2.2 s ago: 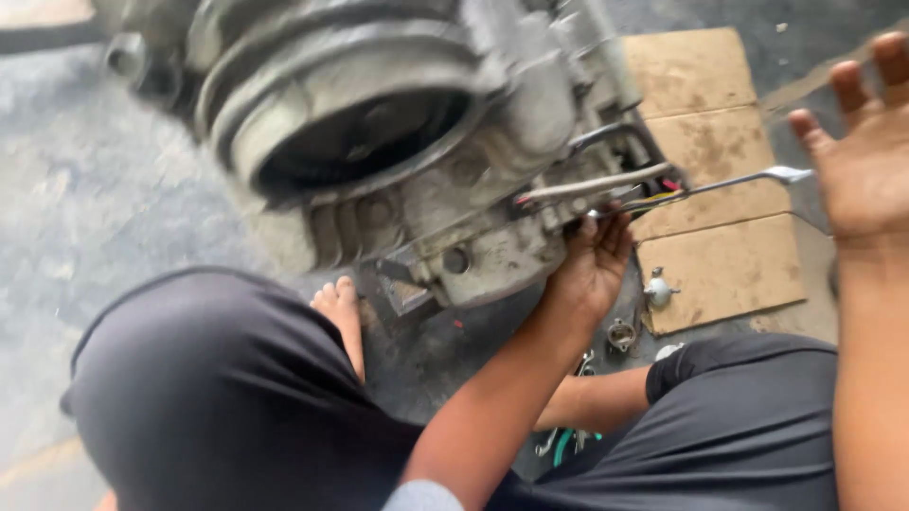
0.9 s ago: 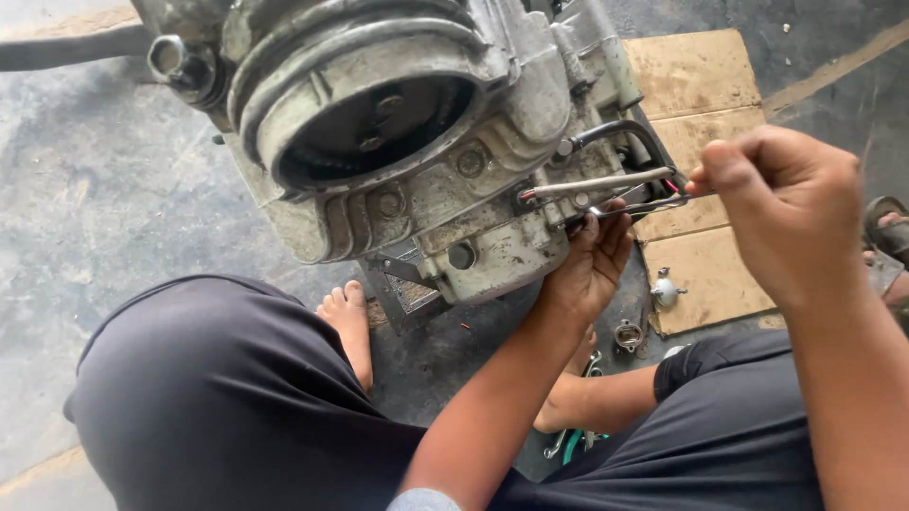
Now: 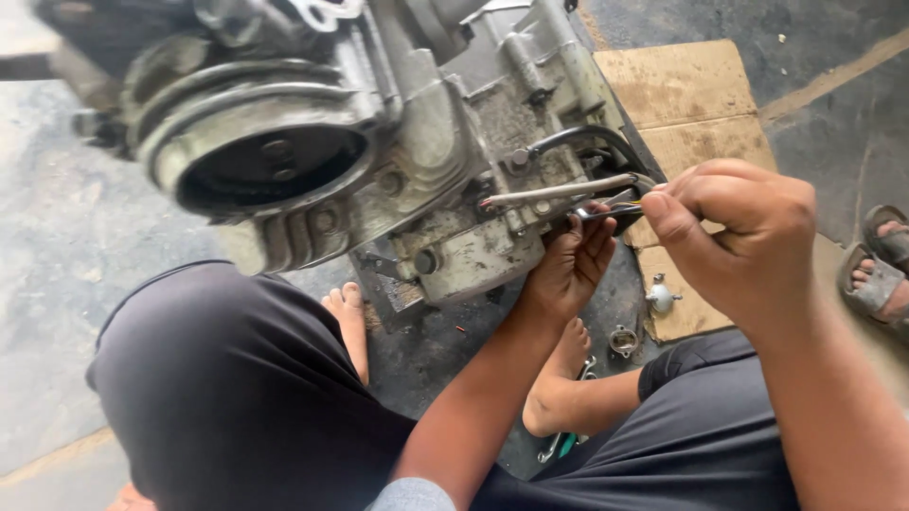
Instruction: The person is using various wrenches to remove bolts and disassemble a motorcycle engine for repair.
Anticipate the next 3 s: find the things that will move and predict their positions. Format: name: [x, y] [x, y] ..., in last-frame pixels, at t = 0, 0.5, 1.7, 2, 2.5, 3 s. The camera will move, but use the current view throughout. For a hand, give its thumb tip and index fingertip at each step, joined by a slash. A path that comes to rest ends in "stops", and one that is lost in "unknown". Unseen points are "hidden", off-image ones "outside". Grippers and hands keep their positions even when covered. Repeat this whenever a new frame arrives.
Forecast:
long silver ring wrench: [642, 209] [652, 219] [642, 220] [644, 224] [636, 231] [645, 235]
left hand: [576, 215]/[591, 210] [624, 255]/[639, 267] [507, 15]/outside [464, 11]/outside [514, 175]/[461, 172] [501, 155]/[483, 155]
right hand: [650, 197]/[664, 217] [671, 190]/[678, 200] [626, 228]/[684, 230] [620, 231]/[694, 232] [671, 224]/[683, 246] [675, 243]/[693, 254]

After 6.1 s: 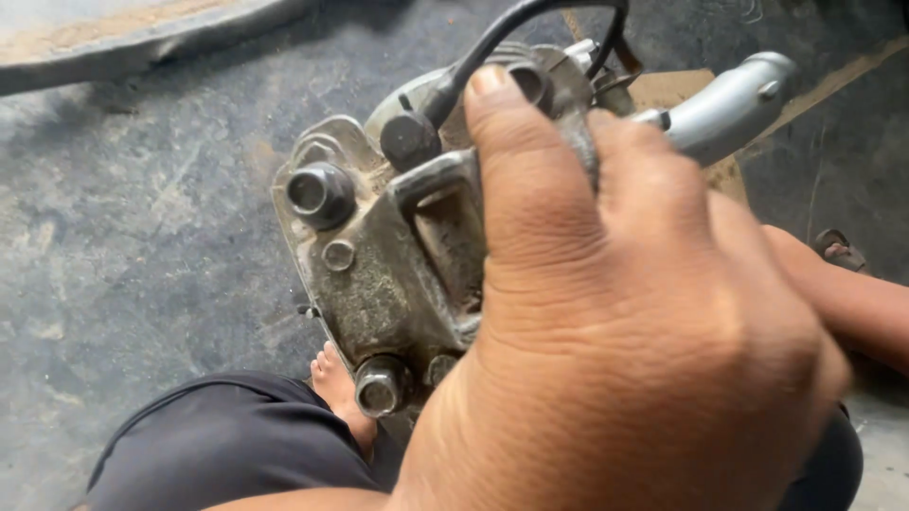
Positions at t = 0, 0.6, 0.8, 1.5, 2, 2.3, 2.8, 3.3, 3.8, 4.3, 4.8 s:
long silver ring wrench: hidden [685, 269] [671, 283] [747, 282] [718, 277] [718, 272] [729, 256] [738, 269] [687, 270] [689, 275] [716, 277]
left hand: [682, 380]/[616, 374] [712, 249]/[644, 220] [773, 263]/[690, 246] [731, 459]/[705, 435] [612, 299]/[618, 298] [609, 292]/[613, 291] [625, 284]/[619, 279] [635, 286]/[633, 282] [597, 293]/[610, 290] [596, 300]/[625, 298] [624, 295]/[654, 290]
right hand: [679, 256]/[695, 254] [700, 288]/[708, 288] [697, 281]/[703, 288] [769, 282]/[770, 266] [778, 265]/[772, 253] [787, 241]/[768, 243] [799, 240]/[784, 245] [807, 246]/[797, 253] [738, 241]/[734, 242] [761, 271]/[756, 265] [762, 260]/[763, 258]

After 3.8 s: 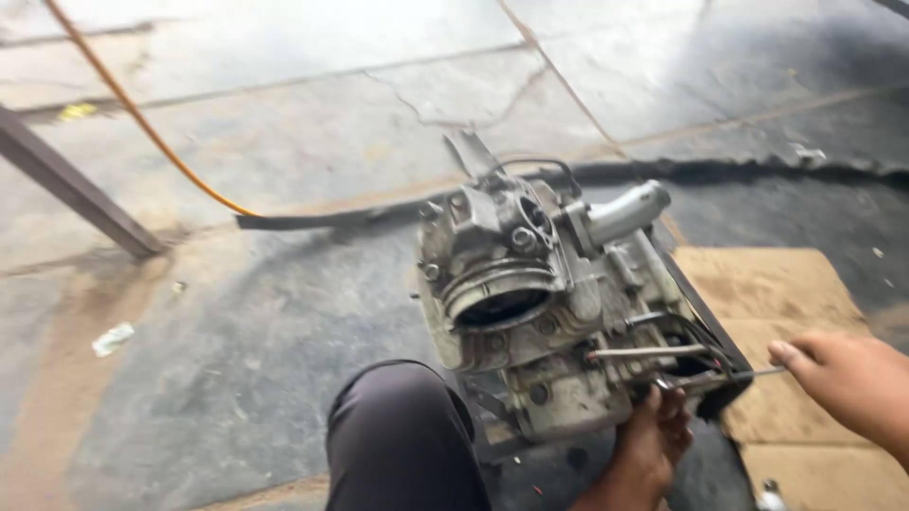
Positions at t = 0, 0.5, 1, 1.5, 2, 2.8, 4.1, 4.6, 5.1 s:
long silver ring wrench: [739, 376] [731, 374] [753, 375] [749, 365] [749, 365] [758, 358] [690, 355] [688, 351] hidden
left hand: [651, 387]/[667, 390] [648, 392]/[679, 398] [665, 382]/[699, 386] [668, 371]/[691, 382] [672, 374]/[695, 384] [499, 209]/[475, 171] unknown
right hand: [776, 346]/[783, 352] [774, 361]/[790, 367] [782, 354]/[800, 364] [777, 340]/[801, 352] [783, 341]/[803, 358] [790, 318]/[768, 332] [712, 347]/[722, 375] [733, 338]/[732, 353] unknown

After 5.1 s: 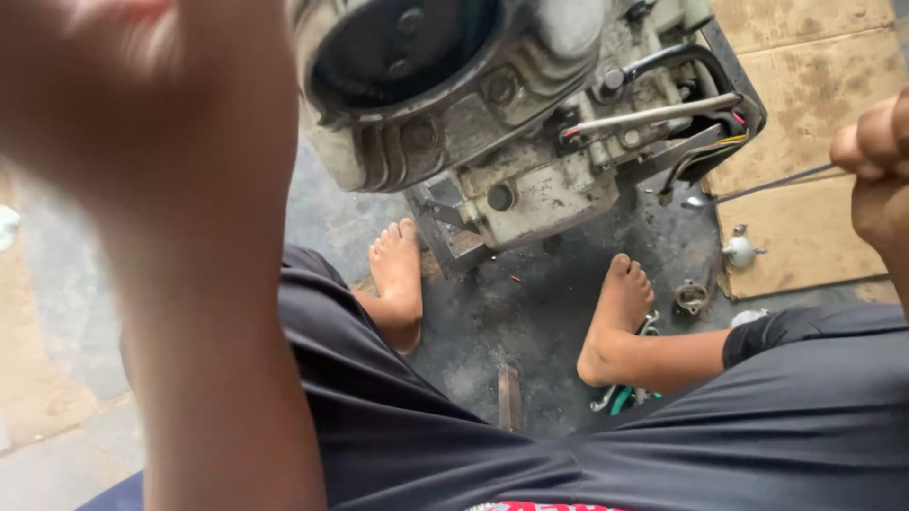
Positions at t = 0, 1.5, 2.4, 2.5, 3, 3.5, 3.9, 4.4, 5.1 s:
long silver ring wrench: hidden [757, 154] [758, 142] [759, 140] [762, 141] [768, 126] [748, 138] [746, 150] [732, 152]
left hand: outside/[254, 29] [653, 184]/[659, 177] [640, 176]/[658, 170] [641, 176]/[663, 172] [648, 175]/[659, 173] [648, 170]/[649, 166] [649, 170]/[655, 167] [657, 171]/[671, 166] [646, 176]/[669, 183]

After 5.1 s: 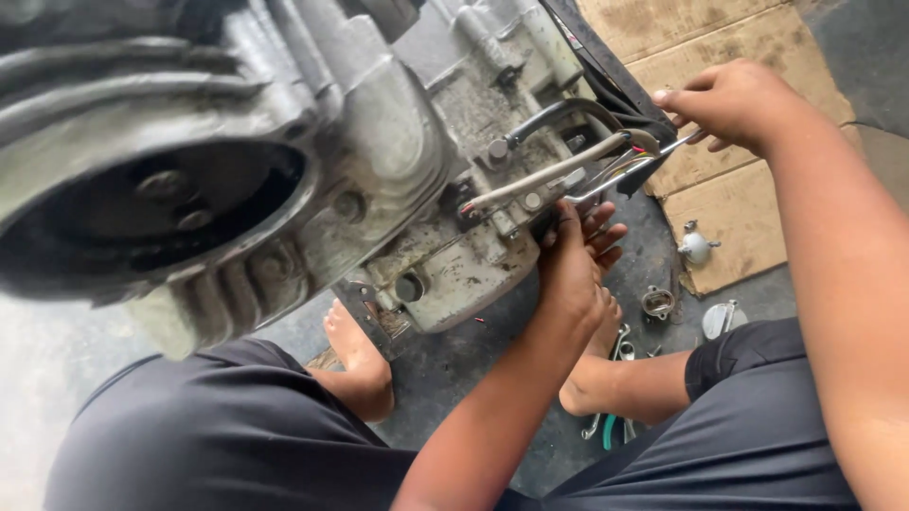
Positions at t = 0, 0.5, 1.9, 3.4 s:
left hand: [562, 203]/[588, 204] [557, 210]/[613, 222] [550, 202]/[569, 206] [551, 198]/[572, 198]
right hand: [659, 102]/[674, 106] [645, 116]/[670, 124] [671, 91]/[700, 123] [665, 133]/[691, 132]

